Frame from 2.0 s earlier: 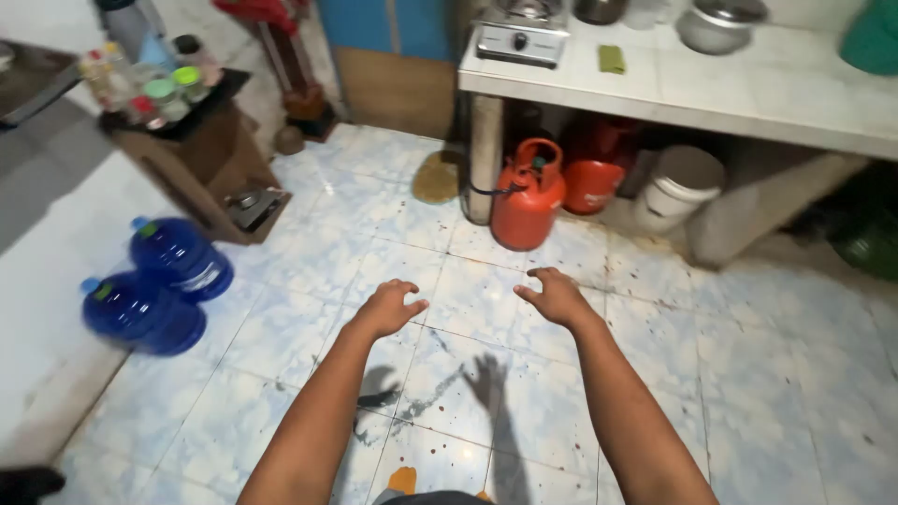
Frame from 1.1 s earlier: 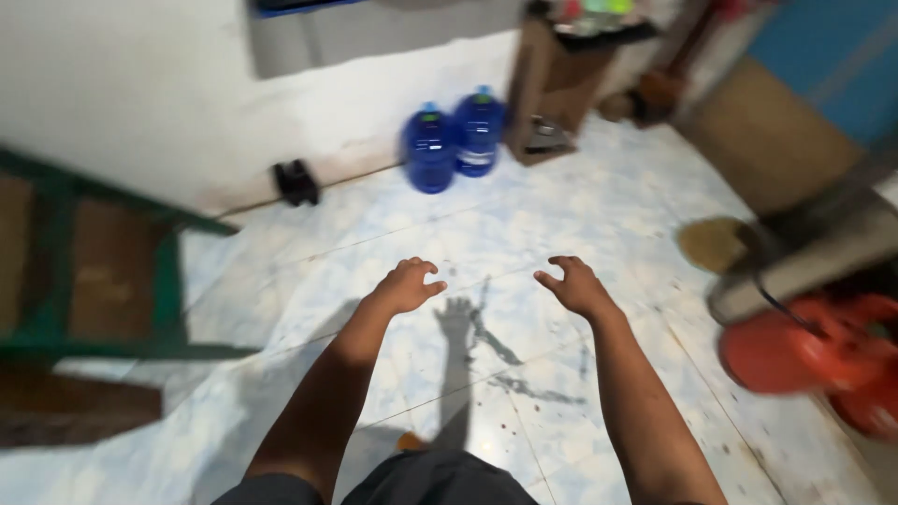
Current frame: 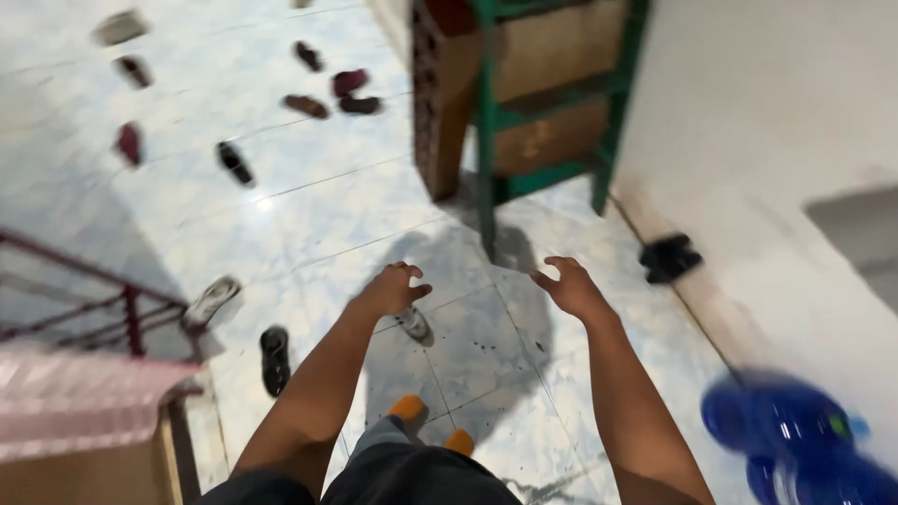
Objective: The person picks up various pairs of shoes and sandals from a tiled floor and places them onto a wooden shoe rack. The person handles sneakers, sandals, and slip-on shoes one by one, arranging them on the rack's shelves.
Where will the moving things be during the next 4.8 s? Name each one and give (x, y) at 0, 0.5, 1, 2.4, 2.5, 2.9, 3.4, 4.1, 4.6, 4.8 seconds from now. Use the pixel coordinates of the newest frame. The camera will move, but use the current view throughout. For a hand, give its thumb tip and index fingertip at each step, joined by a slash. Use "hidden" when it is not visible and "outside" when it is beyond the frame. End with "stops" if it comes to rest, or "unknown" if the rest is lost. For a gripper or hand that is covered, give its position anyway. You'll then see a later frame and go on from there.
left hand: (429, 289)/(419, 278) (336, 310)/(325, 303) (223, 301)/(216, 297) (122, 109)/(121, 120) (111, 103)/(110, 112) (43, 46)/(45, 56) outside/(48, 4) outside outside outside
right hand: (535, 275)/(546, 262) (425, 257)/(440, 239) (300, 233)/(319, 215) (185, 50)/(201, 47) (172, 40)/(189, 38) outside outside outside outside outside

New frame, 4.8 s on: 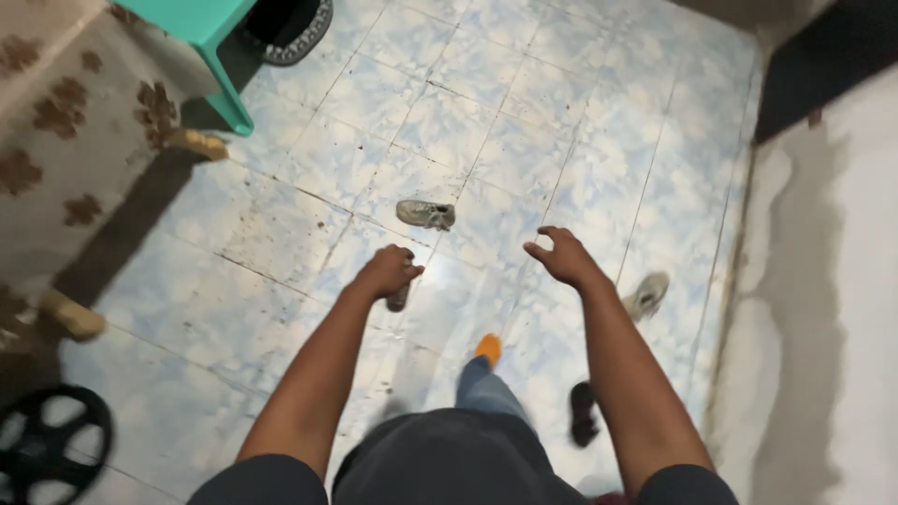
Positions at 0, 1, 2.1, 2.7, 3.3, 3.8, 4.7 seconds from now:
beige sneaker with teal patches: (425, 215) (425, 215) (423, 215) (406, 198) (364, 159) (336, 278) outside
left hand: (422, 267)/(413, 259) (437, 182)/(426, 191) (446, 212)/(439, 220) (426, 198)/(418, 209) (389, 156)/(383, 163) (373, 269)/(366, 280) outside
right hand: (528, 244)/(540, 232) (466, 153)/(474, 152) (440, 208)/(441, 203) (430, 187)/(428, 187) (396, 139)/(397, 137) (365, 245)/(358, 243) outside

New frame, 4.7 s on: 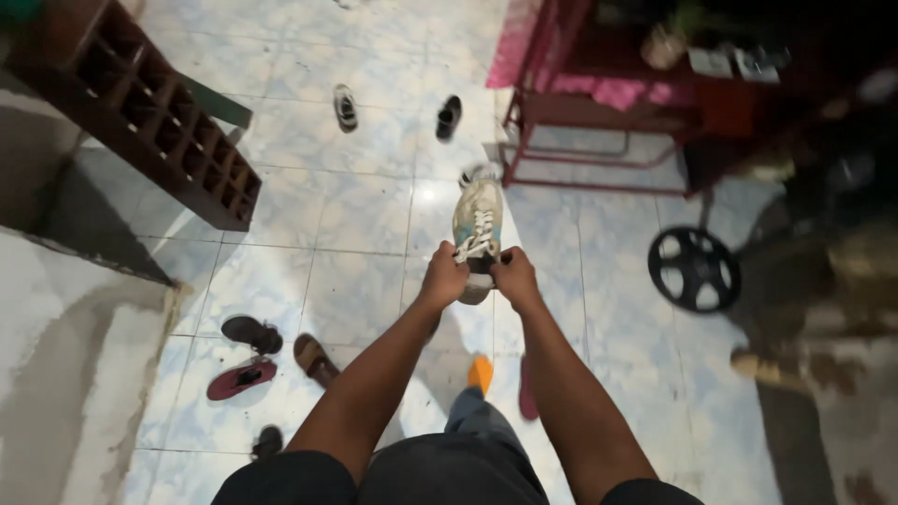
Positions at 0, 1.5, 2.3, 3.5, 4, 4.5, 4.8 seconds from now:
beige sneaker with teal patches: (478, 236) (275, 70) (305, 180) (330, 225) (338, 227) stops
left hand: (462, 262)/(456, 256) (286, 69)/(287, 78) (315, 174)/(315, 178) (342, 216)/(337, 225) (291, 167)/(285, 179) (260, 131)/(248, 149) (259, 150)/(246, 174)
right hand: (496, 266)/(501, 256) (302, 64)/(303, 66) (324, 168)/(325, 169) (344, 212)/(342, 210) (290, 149)/(284, 147) (240, 85)/(222, 88) (216, 108)/(187, 115)

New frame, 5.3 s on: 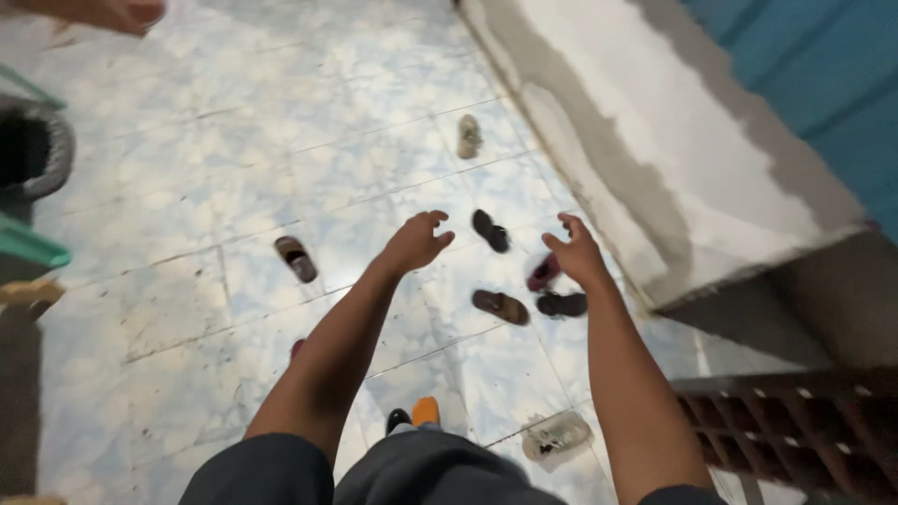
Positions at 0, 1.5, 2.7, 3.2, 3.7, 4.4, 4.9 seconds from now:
beige sneaker with teal patches: (469, 136) (469, 136) (469, 136) (468, 136) (465, 140) (474, 79) (500, 63)
left hand: (451, 235)/(445, 218) (383, 12)/(381, 13) (459, 77)/(457, 79) (470, 119)/(462, 119) (461, 121)/(458, 122) (465, 43)/(462, 44) (484, 14)/(484, 16)
right hand: (544, 236)/(560, 217) (454, 30)/(469, 32) (485, 90)/(492, 94) (472, 126)/(479, 132) (471, 128)/(473, 131) (475, 59)/(481, 65) (491, 32)/(499, 43)

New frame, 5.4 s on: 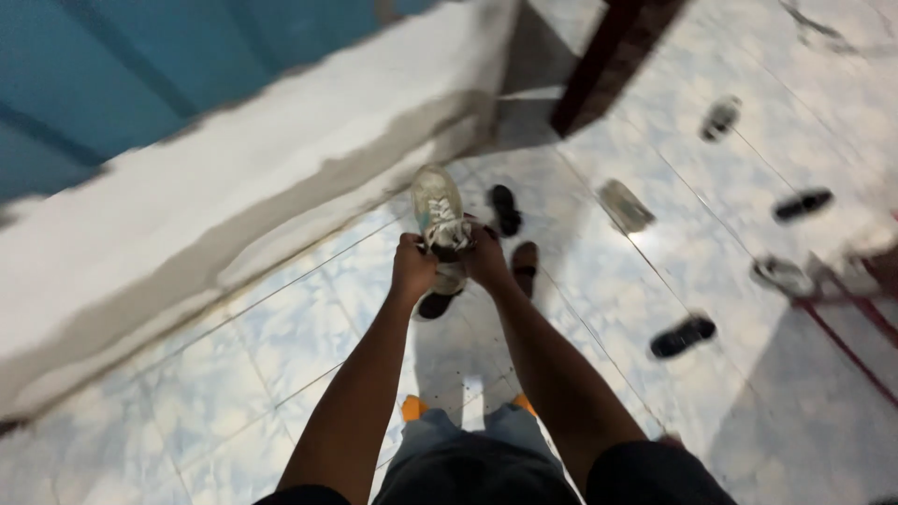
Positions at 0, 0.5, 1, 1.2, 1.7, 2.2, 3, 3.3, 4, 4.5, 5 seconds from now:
beige sneaker with teal patches: (626, 206) (626, 206) (626, 206) (626, 206) (626, 206) (626, 206) (626, 206) (626, 206) (626, 206) (621, 201) (625, 185)
beige sneaker with teal patches: (441, 224) (634, 224) (759, 211) (790, 185) (827, 119) (768, 91) (689, 153) (660, 183) (645, 196) (645, 197) (653, 182)
left hand: (429, 253)/(421, 241) (649, 249)/(638, 229) (786, 214)/(779, 201) (818, 182)/(810, 170) (866, 109)/(854, 101) (831, 77)/(809, 74) (725, 139)/(714, 138) (687, 172)/(680, 172) (669, 186)/(658, 191) (643, 213)/(626, 219) (641, 196)/(631, 199)
right hand: (454, 245)/(459, 221) (676, 251)/(678, 246) (810, 232)/(810, 227) (837, 201)/(840, 198) (888, 123)/(882, 120) (838, 84)/(832, 81) (731, 144)/(727, 144) (696, 173)/(691, 173) (677, 186)/(674, 186) (672, 189)/(669, 184) (684, 166)/(677, 166)

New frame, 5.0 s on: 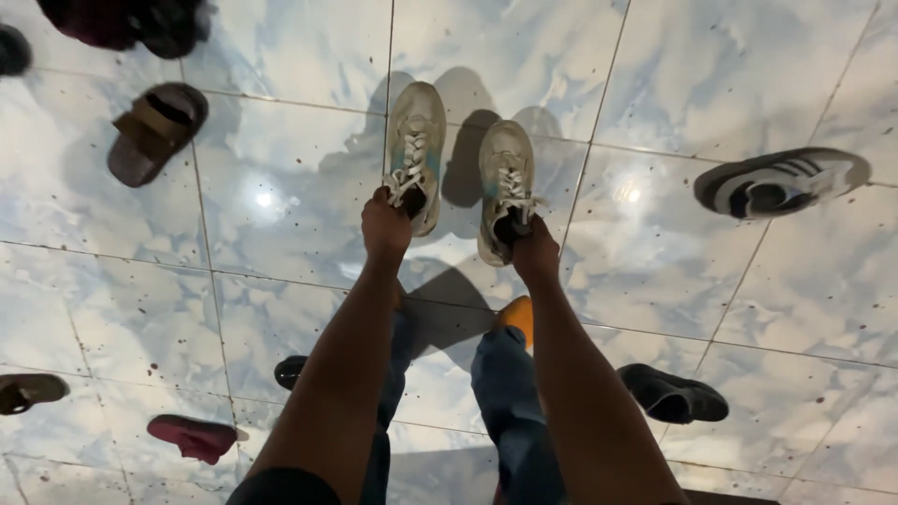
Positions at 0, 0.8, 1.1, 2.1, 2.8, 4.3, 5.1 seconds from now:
beige sneaker with teal patches: (415, 156) (440, 33) outside outside outside outside outside
beige sneaker with teal patches: (507, 189) (543, 38) outside outside outside outside outside
left hand: (401, 206)/(391, 193) (407, 90)/(396, 67) (424, 50)/(398, 11) (432, 13)/outside outside unknown
right hand: (520, 232)/(528, 215) (561, 93)/(560, 87) (553, 26)/(566, 19) outside outside unknown

